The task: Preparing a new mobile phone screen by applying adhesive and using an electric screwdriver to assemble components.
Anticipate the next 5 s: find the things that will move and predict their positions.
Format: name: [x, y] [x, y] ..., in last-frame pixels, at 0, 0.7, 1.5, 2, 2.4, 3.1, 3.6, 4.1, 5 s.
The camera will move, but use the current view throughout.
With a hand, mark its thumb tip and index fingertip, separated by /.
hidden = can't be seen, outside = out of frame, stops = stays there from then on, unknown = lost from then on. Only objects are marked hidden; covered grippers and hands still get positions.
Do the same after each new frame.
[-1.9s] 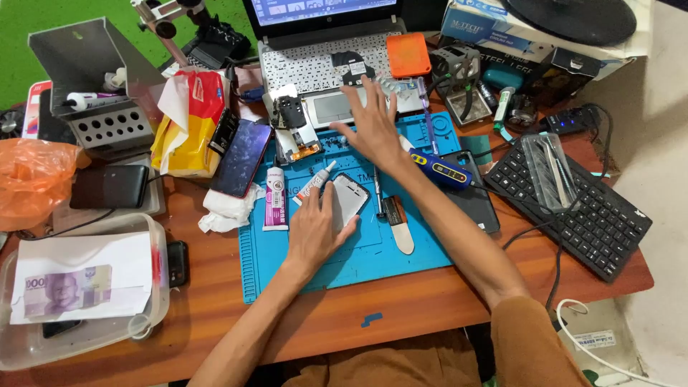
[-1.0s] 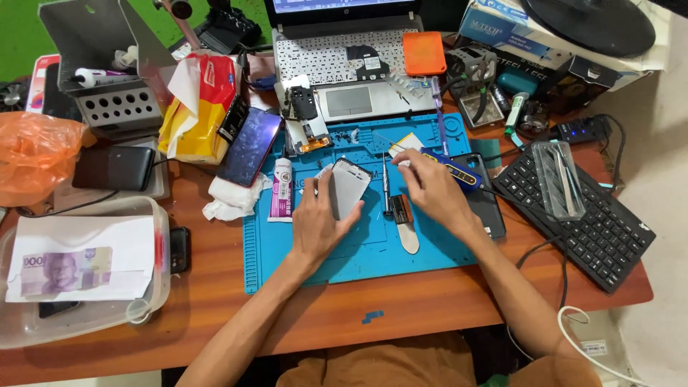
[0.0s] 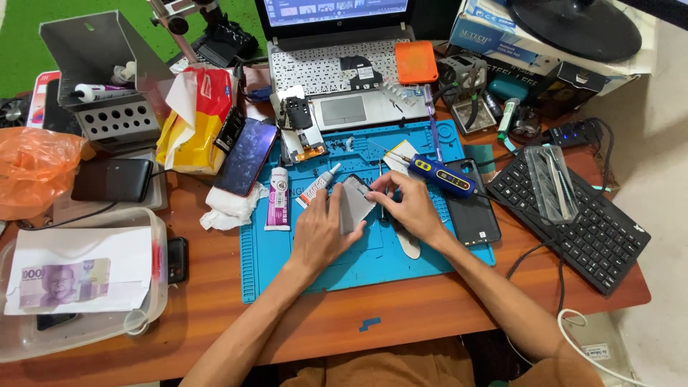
grey phone frame with black rim: [354, 204] [355, 206] [355, 207] [353, 205] [359, 207] [351, 213] [349, 225] [347, 231] [358, 223]
left hand: [365, 223]/[340, 186] [366, 223]/[342, 186] [368, 222]/[341, 189] [366, 220]/[339, 186] [371, 225]/[346, 186] [362, 214]/[341, 182] [340, 197]/[341, 191] [336, 198]/[336, 201] [335, 198]/[333, 204]
right hand: [368, 196]/[371, 188] [371, 190]/[378, 193] [371, 186]/[379, 193] [374, 190]/[377, 197] [372, 186]/[388, 202] [382, 188]/[373, 181] [380, 190]/[372, 186] [377, 194]/[367, 192] [386, 187]/[378, 183]

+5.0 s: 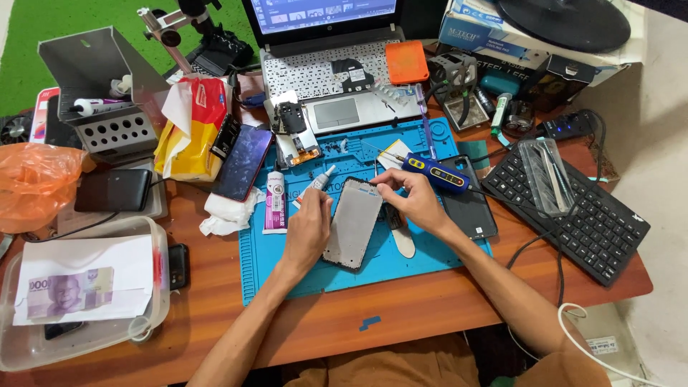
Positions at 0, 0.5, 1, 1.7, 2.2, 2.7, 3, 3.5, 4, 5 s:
blue and yellow electric screwdriver: [435, 172] [435, 172] [435, 172] [435, 172] [435, 172] [429, 172] [431, 175] [407, 190] [393, 194] [390, 197]
left hand: [330, 200]/[328, 207] [338, 201]/[325, 205] [325, 195]/[336, 193] [332, 203]/[332, 204] [330, 200]/[333, 200] [345, 193]/[343, 193] [356, 155]/[358, 155] [332, 161]/[339, 154] stops
right hand: [379, 187]/[370, 183] [381, 185]/[373, 181] [380, 186]/[371, 181] [377, 188]/[370, 187] [374, 193]/[370, 186] [408, 184]/[411, 152] [414, 179]/[419, 153] [390, 189]/[393, 185] [381, 193]/[380, 184] [378, 199]/[377, 184]

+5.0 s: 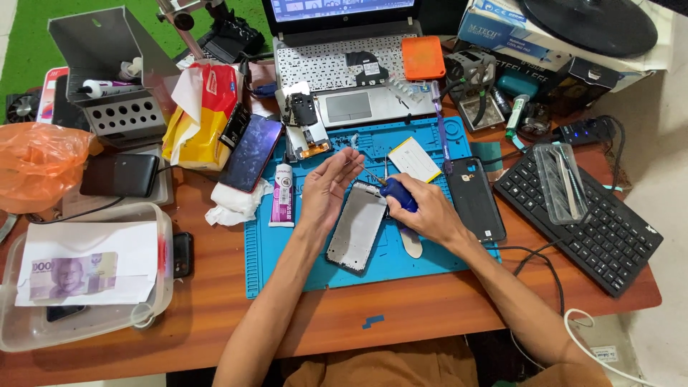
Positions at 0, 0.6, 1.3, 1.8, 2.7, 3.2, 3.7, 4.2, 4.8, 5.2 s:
grey phone frame with black rim: [356, 227] [356, 227] [356, 227] [362, 224] [366, 225] [356, 210] [353, 209] stops
blue and yellow electric screwdriver: [401, 196] [411, 187] [430, 167] [423, 170] stops
left hand: [342, 159]/[349, 148] [346, 159]/[344, 166] [362, 167]/[355, 182] [377, 207]/[346, 180] [376, 215]/[373, 192] [351, 194]/[355, 186] [343, 180]/[360, 183] [341, 177]/[361, 183] [329, 177]/[357, 184] [330, 171]/[357, 182]
right hand: [388, 197]/[388, 182] [399, 186]/[397, 174] [418, 168]/[432, 146] [410, 168]/[424, 146] [387, 185]/[383, 180] [383, 195]/[371, 179] [383, 203]/[370, 181] [383, 203]/[369, 183] stops

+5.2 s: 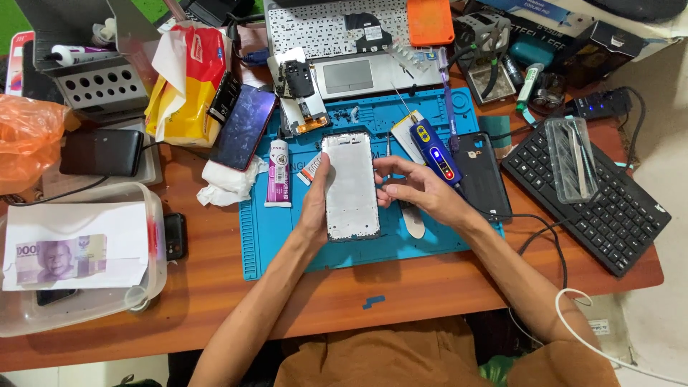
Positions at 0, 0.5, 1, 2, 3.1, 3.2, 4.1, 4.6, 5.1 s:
grey phone frame with black rim: [350, 186] [342, 177] [342, 176] [335, 169] [368, 213] stops
slim black and silver precision screwdriver: [388, 147] [388, 147] [388, 147] [388, 147] [414, 165] [420, 167] [399, 196] [399, 201] [390, 204]
left hand: [331, 149]/[360, 160] [319, 157]/[360, 156] [309, 158]/[357, 156] [333, 160]/[352, 149] [370, 216]/[384, 216] [367, 215]/[381, 218] [354, 212]/[381, 209] [355, 217]/[384, 210] [360, 216]/[382, 212]
right hand: [387, 187]/[371, 166] [383, 195]/[365, 158] [385, 199]/[367, 161] [398, 167]/[385, 154] [401, 162]/[388, 160] [411, 159]/[396, 152] [386, 190]/[389, 183] [381, 193]/[386, 189] [376, 192]/[383, 190]

